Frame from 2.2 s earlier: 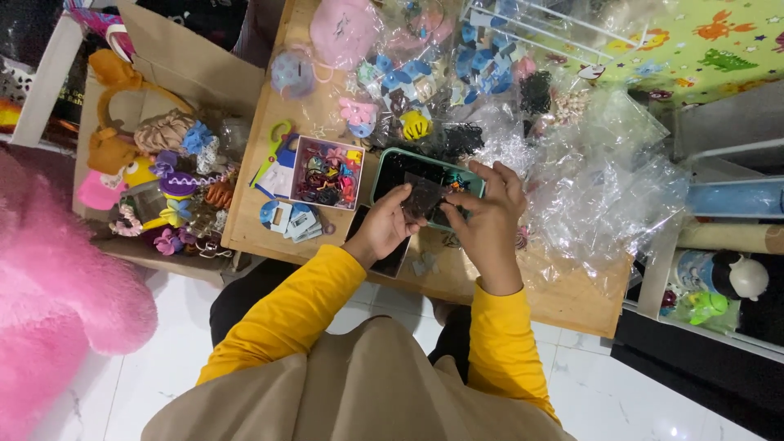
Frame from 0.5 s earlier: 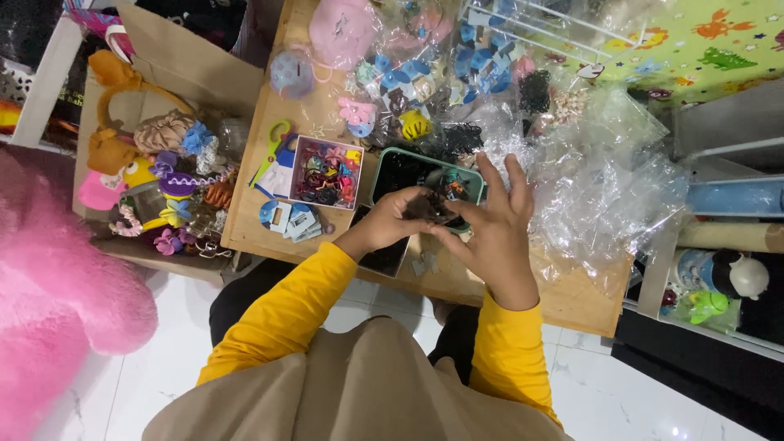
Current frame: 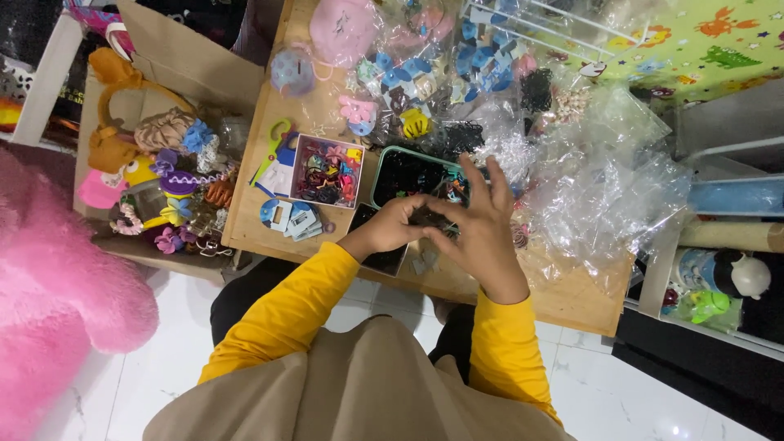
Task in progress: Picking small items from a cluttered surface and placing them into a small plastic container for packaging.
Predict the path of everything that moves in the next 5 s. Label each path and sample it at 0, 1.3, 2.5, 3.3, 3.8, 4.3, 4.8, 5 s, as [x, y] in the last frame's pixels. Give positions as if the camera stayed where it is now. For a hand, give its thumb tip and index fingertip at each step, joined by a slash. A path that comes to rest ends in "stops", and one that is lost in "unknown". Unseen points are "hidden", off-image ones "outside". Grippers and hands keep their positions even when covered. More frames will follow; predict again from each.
small clear plastic bag of dark hair ties: [431, 217] [403, 177] [414, 183] [428, 196] [430, 215] stops
small black hair tie: hidden hidden hidden [487, 192] [458, 206] hidden hidden hidden
left hand: [435, 227]/[443, 203] [406, 190]/[407, 164] [414, 200]/[416, 174] [424, 215]/[429, 192] [432, 227]/[439, 204] stops
right hand: [427, 226]/[430, 210] [474, 211]/[481, 200] [467, 199]/[471, 192] [484, 199]/[489, 196] [460, 210]/[462, 209] [448, 218]/[452, 212] [440, 215]/[446, 210] [438, 218]/[450, 212]

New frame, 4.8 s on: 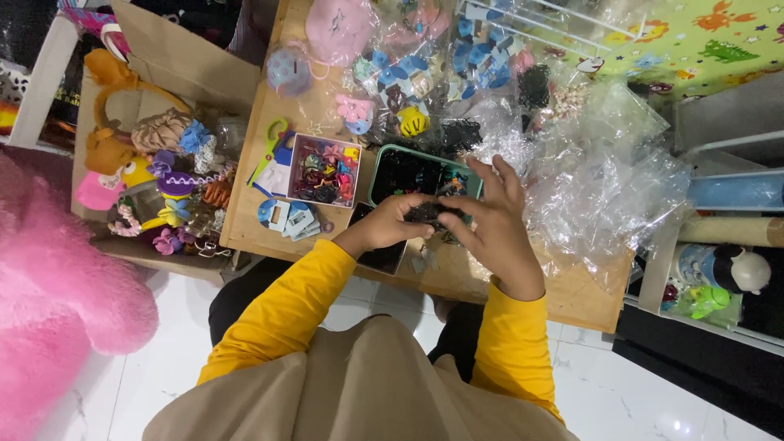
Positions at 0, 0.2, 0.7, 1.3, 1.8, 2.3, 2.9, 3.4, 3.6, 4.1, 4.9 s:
small clear plastic bag of dark hair ties: [428, 214] [425, 209] [428, 206] [405, 174] [405, 176] [408, 176] [408, 177] [408, 176] [409, 176] [414, 180] [415, 181]
left hand: [432, 228]/[442, 201] [435, 225]/[442, 200] [430, 223]/[440, 195] [406, 185]/[407, 163] [405, 184]/[405, 162] [408, 185]/[409, 164] [405, 187]/[405, 163] [408, 186]/[408, 163] [409, 188]/[409, 167] [414, 193]/[416, 168] [414, 194]/[414, 171]
right hand: [439, 213]/[445, 207] [438, 216]/[450, 210] [448, 208]/[451, 203] [482, 194]/[489, 184] [445, 202]/[453, 188] [452, 204]/[457, 197] [447, 194]/[451, 189] [477, 185]/[475, 183] [478, 197]/[480, 192] [501, 220]/[497, 222] [439, 210]/[447, 180]

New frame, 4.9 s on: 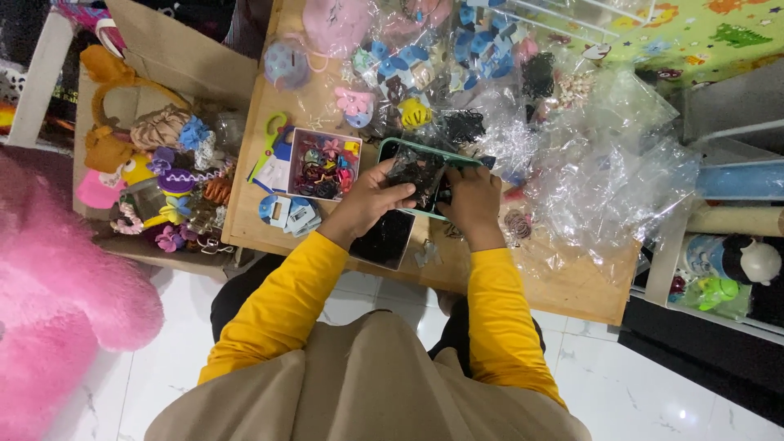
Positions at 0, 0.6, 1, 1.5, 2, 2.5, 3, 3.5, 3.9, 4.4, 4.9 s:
small clear plastic bag of dark hair ties: [416, 175] [414, 172] [415, 173] [413, 173] [413, 173] [413, 175] [417, 178] [429, 199] [426, 210] [427, 207] [430, 204]
small black hair tie: hidden hidden hidden hidden hidden [471, 179] [479, 177] [459, 191] hidden hidden hidden
left hand: [415, 188]/[415, 165] [412, 188]/[414, 163] [414, 187]/[415, 162] [410, 188]/[412, 163] [413, 188]/[413, 163] [413, 189]/[413, 164] [417, 193]/[417, 167] [426, 213]/[435, 190] [431, 223]/[442, 200] stops
right hand: [441, 204]/[449, 174] [466, 182]/[467, 174] [467, 187]/[462, 180] [444, 192]/[449, 177] [444, 185]/[449, 182] [469, 176]/[473, 172] [477, 171]/[482, 167] [462, 191]/[465, 188] [444, 200]/[449, 201] [444, 207]/[453, 199] [444, 217]/[458, 213]

